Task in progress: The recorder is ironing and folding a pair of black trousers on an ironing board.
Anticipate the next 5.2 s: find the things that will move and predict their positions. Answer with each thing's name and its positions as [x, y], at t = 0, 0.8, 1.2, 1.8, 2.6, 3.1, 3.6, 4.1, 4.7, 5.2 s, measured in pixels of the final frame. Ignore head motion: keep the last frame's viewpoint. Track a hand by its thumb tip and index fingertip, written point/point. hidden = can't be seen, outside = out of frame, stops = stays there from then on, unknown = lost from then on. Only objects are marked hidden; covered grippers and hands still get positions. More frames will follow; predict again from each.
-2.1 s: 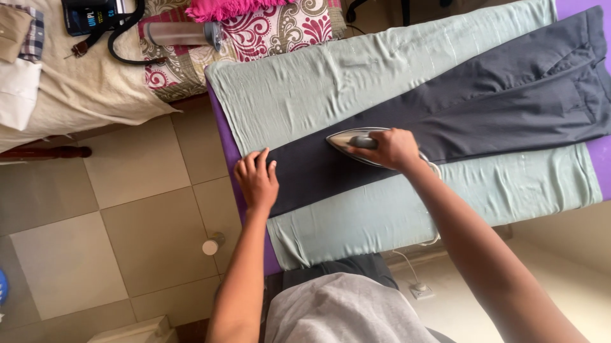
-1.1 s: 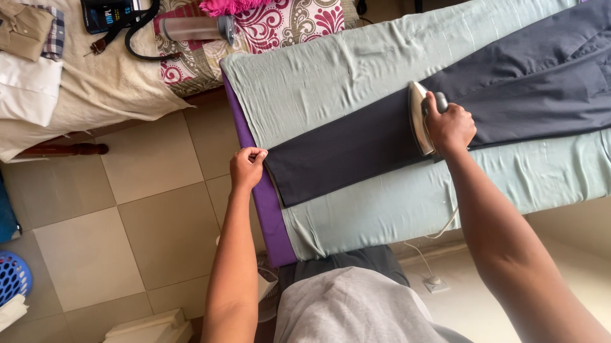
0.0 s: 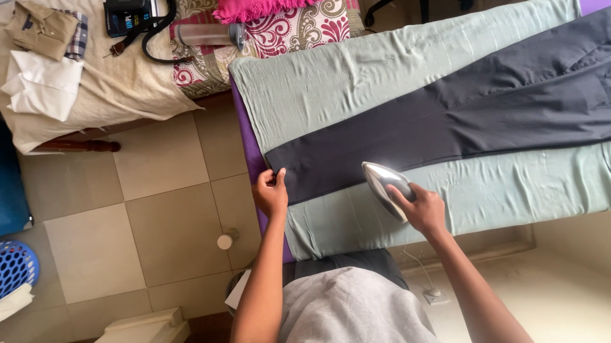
silver clothes iron: [390, 190] [382, 204] [381, 202] [373, 209] [381, 163] [298, 158] [315, 147] [301, 149] [354, 150] [294, 180]
left hand: [283, 170]/[273, 173] [253, 170]/[250, 172] [276, 157]/[270, 151] [350, 139]/[343, 142] [280, 166]/[277, 162] [263, 164]/[257, 159] [260, 172]/[250, 160] [256, 176]/[228, 163] [259, 174]/[238, 160] [254, 176]/[240, 161]
right hand: [389, 189]/[406, 199] [378, 213]/[394, 211] [377, 211]/[394, 210] [367, 222]/[382, 216] [376, 153]/[394, 168] [282, 162]/[308, 158] [302, 151]/[327, 145] [285, 152]/[316, 150] [343, 141]/[371, 149] [273, 185]/[303, 182]

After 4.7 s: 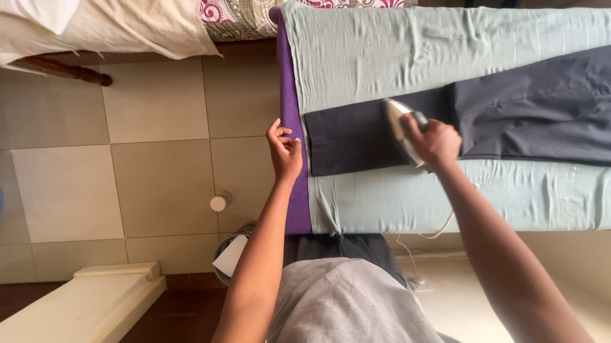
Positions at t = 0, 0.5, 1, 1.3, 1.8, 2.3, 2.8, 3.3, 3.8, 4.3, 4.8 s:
silver clothes iron: [408, 131] [341, 153] [346, 162] [363, 166] [444, 149] [408, 123] [435, 119] [372, 127] [413, 130] [348, 150] [350, 148]
left hand: [297, 140]/[277, 120] [291, 141]/[278, 121] [273, 144]/[276, 137] [288, 143]/[291, 138] [369, 160]/[359, 131] [337, 132]/[316, 111] [313, 112]/[309, 111] [308, 113]/[306, 113] [307, 112]/[305, 114] [304, 112]/[304, 113] [291, 121]/[291, 113]
right hand: [403, 119]/[424, 134] [320, 154]/[347, 156] [327, 174]/[352, 171] [347, 182]/[368, 175] [441, 139]/[460, 155] [402, 117]/[424, 126] [432, 102]/[450, 122] [360, 129]/[382, 127] [409, 124]/[429, 129] [333, 157]/[355, 148] [334, 152]/[357, 148]

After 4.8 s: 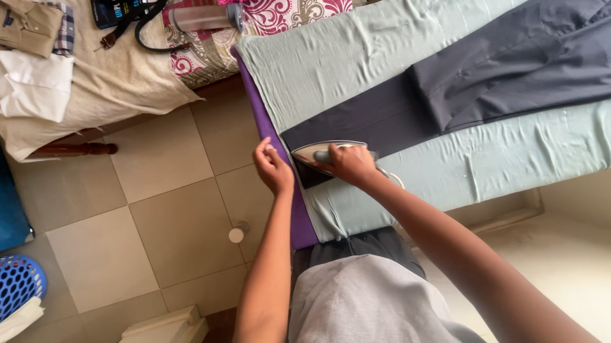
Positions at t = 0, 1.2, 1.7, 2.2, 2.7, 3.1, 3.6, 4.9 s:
silver clothes iron: [330, 157] [407, 106] [423, 109] [330, 151] [326, 148] [364, 148] [368, 153] [506, 108]
black trousers: [463, 88] [463, 88] [463, 88] [463, 88] [463, 88] [463, 88] [481, 68] [504, 64]
left hand: [267, 148]/[266, 140] [300, 126]/[297, 126] [299, 129]/[295, 128] [287, 130]/[285, 131] [286, 129]/[283, 131] [287, 128]/[285, 130] [439, 101]/[463, 88] [310, 143]/[291, 144]
right hand: [316, 165]/[337, 155] [403, 95]/[420, 105] [422, 87]/[436, 109] [318, 141]/[329, 164] [314, 135]/[319, 164] [365, 129]/[359, 157] [352, 157]/[354, 158] [562, 88]/[528, 104]

